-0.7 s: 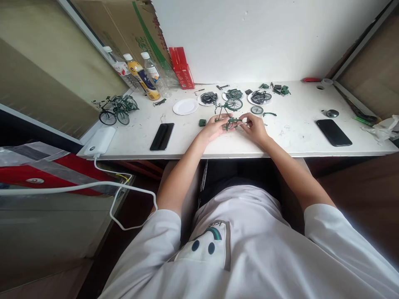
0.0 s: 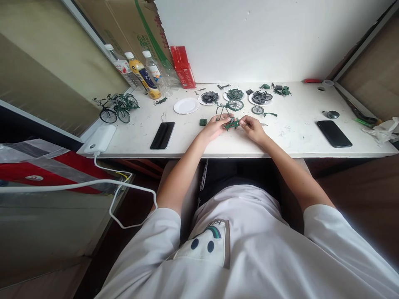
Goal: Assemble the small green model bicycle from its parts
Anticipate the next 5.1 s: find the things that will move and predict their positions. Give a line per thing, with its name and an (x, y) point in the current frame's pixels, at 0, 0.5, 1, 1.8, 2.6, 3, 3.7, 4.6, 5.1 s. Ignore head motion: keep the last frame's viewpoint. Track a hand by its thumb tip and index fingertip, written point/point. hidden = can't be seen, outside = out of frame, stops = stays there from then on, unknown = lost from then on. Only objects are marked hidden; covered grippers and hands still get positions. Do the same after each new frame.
left hand: (232, 119)/(233, 116) (234, 122)/(236, 120) (236, 123)/(237, 122) (237, 132)/(238, 125) (237, 130)/(238, 121) (235, 125)/(234, 118) stops
right hand: (240, 121)/(241, 126) (239, 121)/(240, 123) (237, 123)/(237, 124) (236, 124)/(238, 125) (239, 120)/(239, 122) (252, 118)/(248, 117) (247, 122)/(243, 119) (245, 126)/(243, 125) (245, 125)/(244, 125)

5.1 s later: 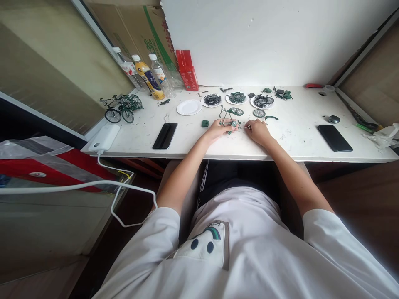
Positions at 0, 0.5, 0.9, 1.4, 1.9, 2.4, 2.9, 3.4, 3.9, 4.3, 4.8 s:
right hand: (246, 128)/(245, 128) (246, 127)/(246, 127) (245, 124)/(244, 124) (244, 126)/(239, 127) (243, 127)/(239, 126) (245, 125)/(241, 125) (242, 126)/(241, 128) (240, 126)/(242, 127) (239, 126)/(242, 126) stops

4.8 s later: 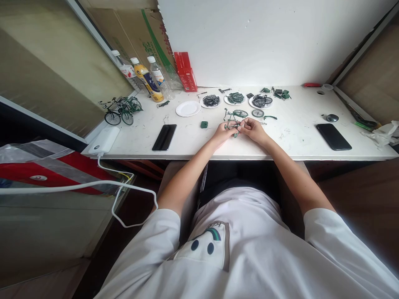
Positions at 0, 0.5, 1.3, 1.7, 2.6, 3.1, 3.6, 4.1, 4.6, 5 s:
partly assembled green model bicycle: (234, 120) (235, 120) (234, 120) (234, 120) (234, 121) (234, 121) (234, 120) (234, 120) (228, 116) (226, 115)
left hand: (240, 131)/(241, 124) (240, 132)/(241, 126) (240, 131)/(241, 125) (240, 130)/(240, 125) (241, 132)/(240, 125) (240, 131)/(241, 126) (241, 130)/(240, 125) (241, 130)/(240, 125) (239, 124)/(235, 120) (237, 121)/(232, 118)
right hand: (236, 129)/(242, 126) (237, 130)/(241, 127) (238, 128)/(241, 127) (237, 127)/(240, 126) (237, 130)/(242, 127) (238, 130)/(241, 127) (238, 131)/(241, 127) (237, 132)/(241, 128) (252, 118)/(244, 123) (243, 123)/(240, 122)

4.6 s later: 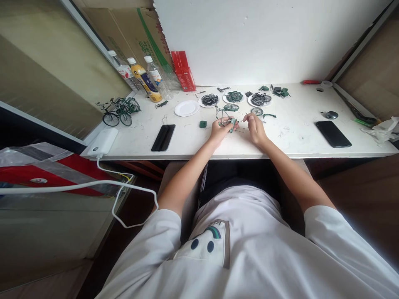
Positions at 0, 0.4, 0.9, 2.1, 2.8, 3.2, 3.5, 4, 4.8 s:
right hand: (251, 117)/(243, 122) (241, 121)/(238, 120) (239, 123)/(237, 123) (237, 125)/(236, 124) (239, 122)/(243, 130) (237, 128)/(240, 128) (239, 124)/(242, 130) (237, 125)/(240, 127) (237, 125)/(240, 125)

